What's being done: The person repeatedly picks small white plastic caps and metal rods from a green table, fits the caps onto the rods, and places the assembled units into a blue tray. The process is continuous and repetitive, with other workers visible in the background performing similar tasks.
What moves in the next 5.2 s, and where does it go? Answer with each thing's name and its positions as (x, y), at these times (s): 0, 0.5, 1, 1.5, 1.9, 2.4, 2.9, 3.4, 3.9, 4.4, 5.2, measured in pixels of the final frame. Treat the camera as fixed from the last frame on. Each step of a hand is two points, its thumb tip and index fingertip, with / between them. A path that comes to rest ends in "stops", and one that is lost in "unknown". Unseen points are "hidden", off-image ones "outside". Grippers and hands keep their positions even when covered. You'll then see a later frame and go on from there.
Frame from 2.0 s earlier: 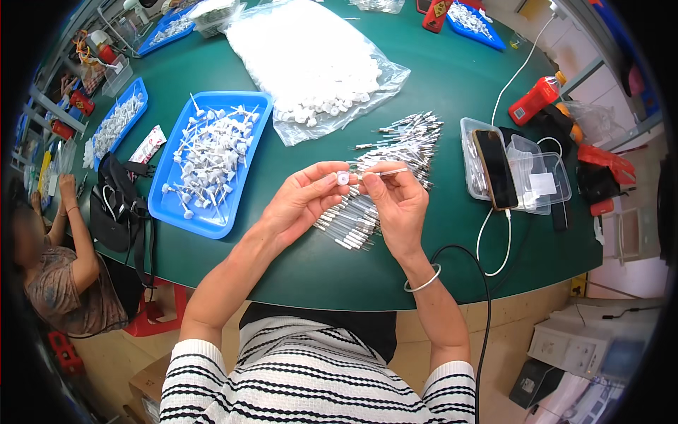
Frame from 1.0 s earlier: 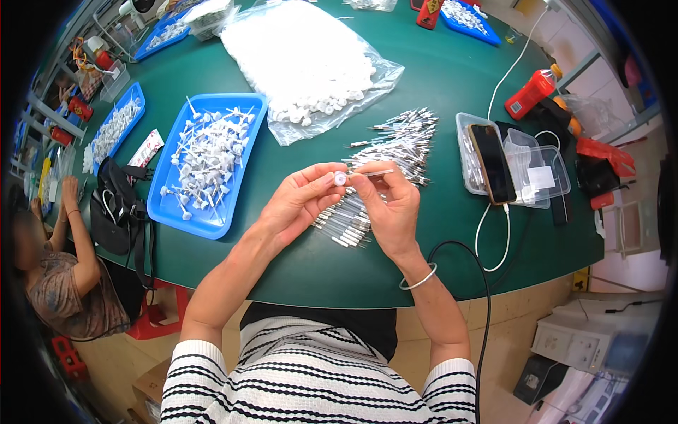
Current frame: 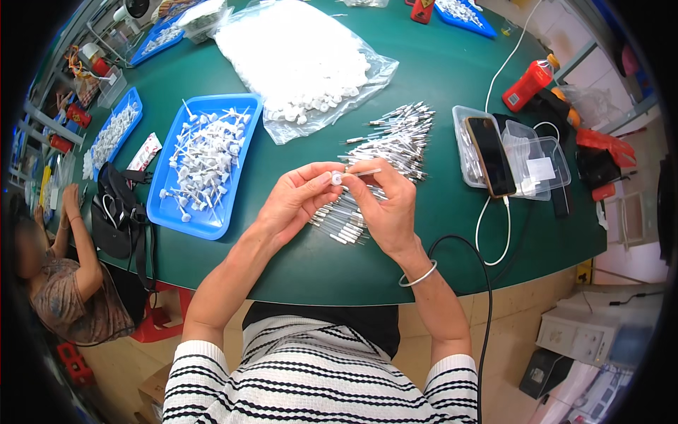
thin metal rod with white sleeve: (362, 173) (363, 171) (363, 171) (366, 169) (365, 169) (361, 171) (357, 173) (357, 174) (358, 176) (347, 179) (345, 183)
right hand: (347, 178)/(354, 174) (349, 177)/(356, 174) (350, 176)/(357, 173) (351, 174)/(355, 172) (349, 176)/(354, 175) (347, 178)/(353, 174) (346, 181)/(354, 176) (349, 182)/(358, 180) (345, 182)/(346, 172) (351, 183)/(350, 182) (346, 185)/(342, 193)

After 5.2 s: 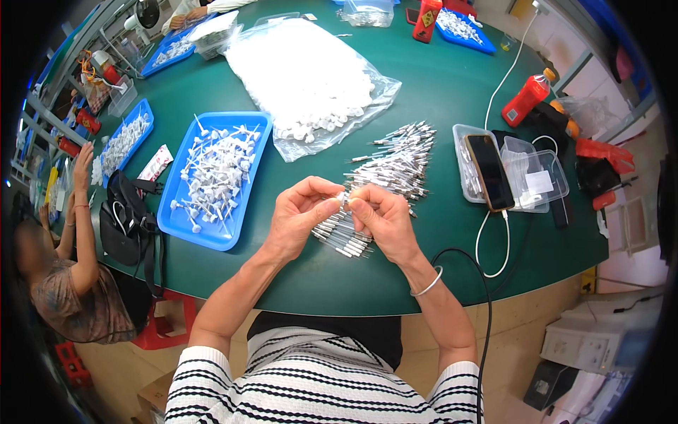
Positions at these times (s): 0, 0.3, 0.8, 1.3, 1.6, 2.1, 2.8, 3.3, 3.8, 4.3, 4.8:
left hand: (336, 203)/(339, 189) (339, 203)/(338, 188) (342, 212)/(343, 200) (334, 199)/(335, 182) (335, 200)/(340, 190) (333, 197)/(337, 190) (326, 192)/(326, 187) (331, 194)/(333, 192) (322, 182)/(335, 194) (330, 188)/(336, 202) (331, 190)/(339, 197)
right hand: (352, 201)/(348, 209) (353, 203)/(347, 201) (358, 206)/(348, 209) (355, 200)/(352, 190) (353, 202)/(350, 192) (352, 201)/(351, 190) (353, 202)/(355, 189) (351, 205)/(353, 192) stops

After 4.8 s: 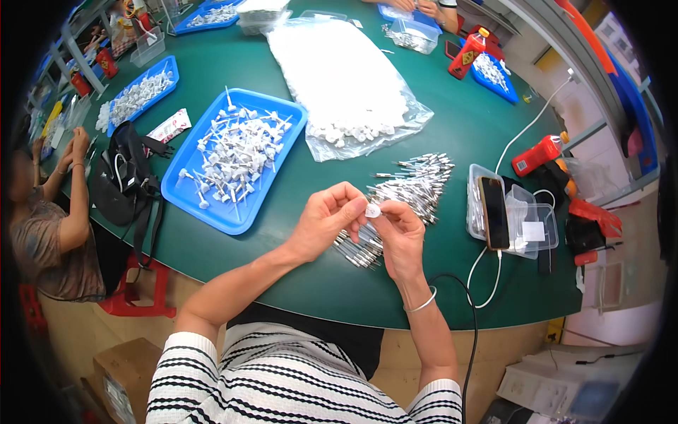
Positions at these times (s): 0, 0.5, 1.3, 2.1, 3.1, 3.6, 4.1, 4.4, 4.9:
thin metal rod with white sleeve: (389, 175) (389, 175) (389, 175) (389, 175) (394, 170) (399, 202) (401, 204) (397, 208) (408, 206)
left hand: (362, 199)/(366, 208) (354, 188)/(359, 194) (365, 207)/(361, 210) (365, 200)/(361, 205) (374, 167)/(370, 164) (377, 205)/(379, 199) (370, 200)/(371, 208) (367, 202)/(363, 206) (377, 203)/(378, 202)
right hand: (373, 219)/(378, 208) (376, 217)/(381, 207) (373, 219)/(379, 208) (377, 219)/(382, 199) (439, 191)/(444, 176) (389, 205)/(387, 197) (390, 207)/(387, 199) (383, 210)/(384, 201) (401, 205)/(400, 199)

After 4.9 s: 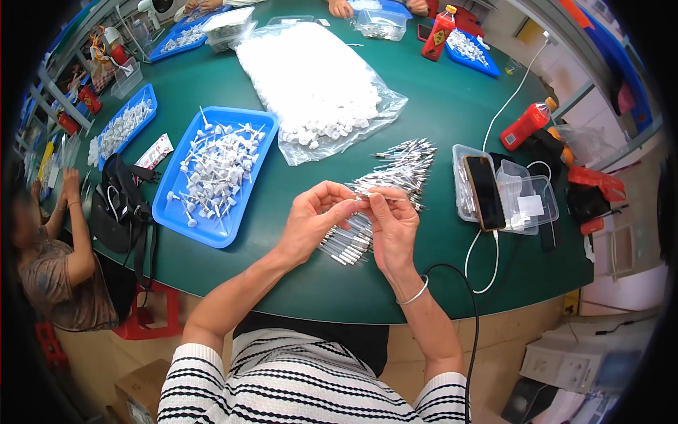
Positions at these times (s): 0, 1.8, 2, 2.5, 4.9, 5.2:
thin metal rod with white sleeve: (381, 198) (418, 187) (416, 187) (416, 186) hidden hidden
left hand: (350, 199)/(352, 198) (313, 146)/(309, 142) (314, 147)/(310, 142) (318, 180)/(320, 159) (329, 184)/(334, 178) (333, 187)/(338, 180)
right hand: (376, 198)/(374, 191) (416, 184)/(409, 180) (418, 183)/(409, 177) (416, 184)/(408, 178) (419, 182)/(412, 176) (412, 183)/(405, 180)

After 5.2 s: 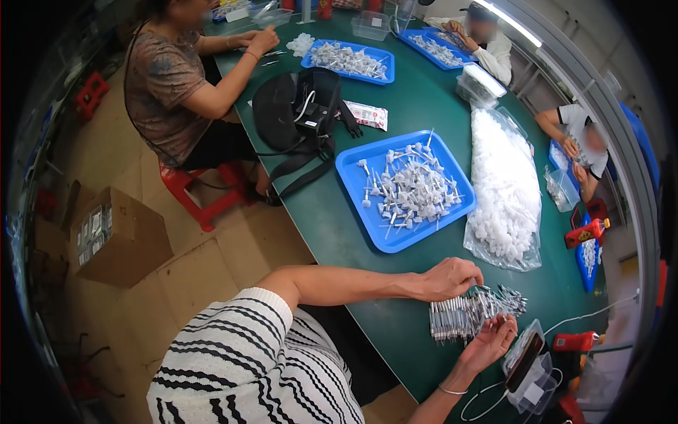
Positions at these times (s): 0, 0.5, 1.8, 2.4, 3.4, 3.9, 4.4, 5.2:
white plastic cap: hidden hidden (483, 181) (479, 289) (472, 284) (473, 288) (473, 289) (470, 301)
left hand: (472, 282)/(478, 281) (472, 288)/(478, 287) (480, 187)/(485, 178) (479, 292)/(486, 290) (472, 285)/(481, 283) (471, 286)/(481, 285) (474, 288)/(480, 287) (470, 297)/(477, 295)
right hand: (512, 323)/(509, 318) (510, 322)/(506, 318) (503, 321)/(503, 314) (502, 321)/(503, 313) (497, 318)/(502, 310) (499, 319)/(500, 311) (501, 319)/(499, 314) (493, 314)/(491, 308)

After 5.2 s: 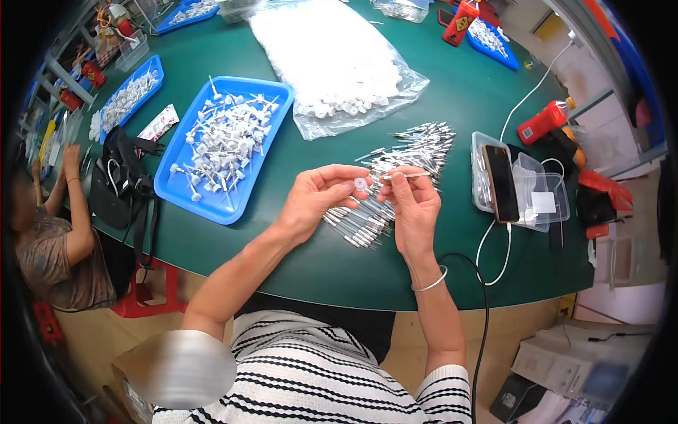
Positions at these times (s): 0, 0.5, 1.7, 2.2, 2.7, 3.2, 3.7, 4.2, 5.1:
thin metal rod with white sleeve: (406, 176) (396, 178) (396, 180) (400, 182) (409, 179) (403, 178) (401, 183) (396, 184) (392, 186)
left hand: (354, 183)/(365, 172) (352, 180)/(360, 171) (357, 182)/(365, 179) (363, 189)/(367, 177) (354, 176)/(362, 170) (347, 169)/(360, 168) (353, 177)/(368, 172) stops
right hand: (398, 176)/(392, 172) (387, 180)/(382, 173) (389, 181)/(385, 174) (390, 182)/(388, 175) (401, 179)/(398, 173) (395, 177)/(394, 173) (386, 183)/(388, 177) (381, 187)/(383, 180) (376, 187)/(381, 182)

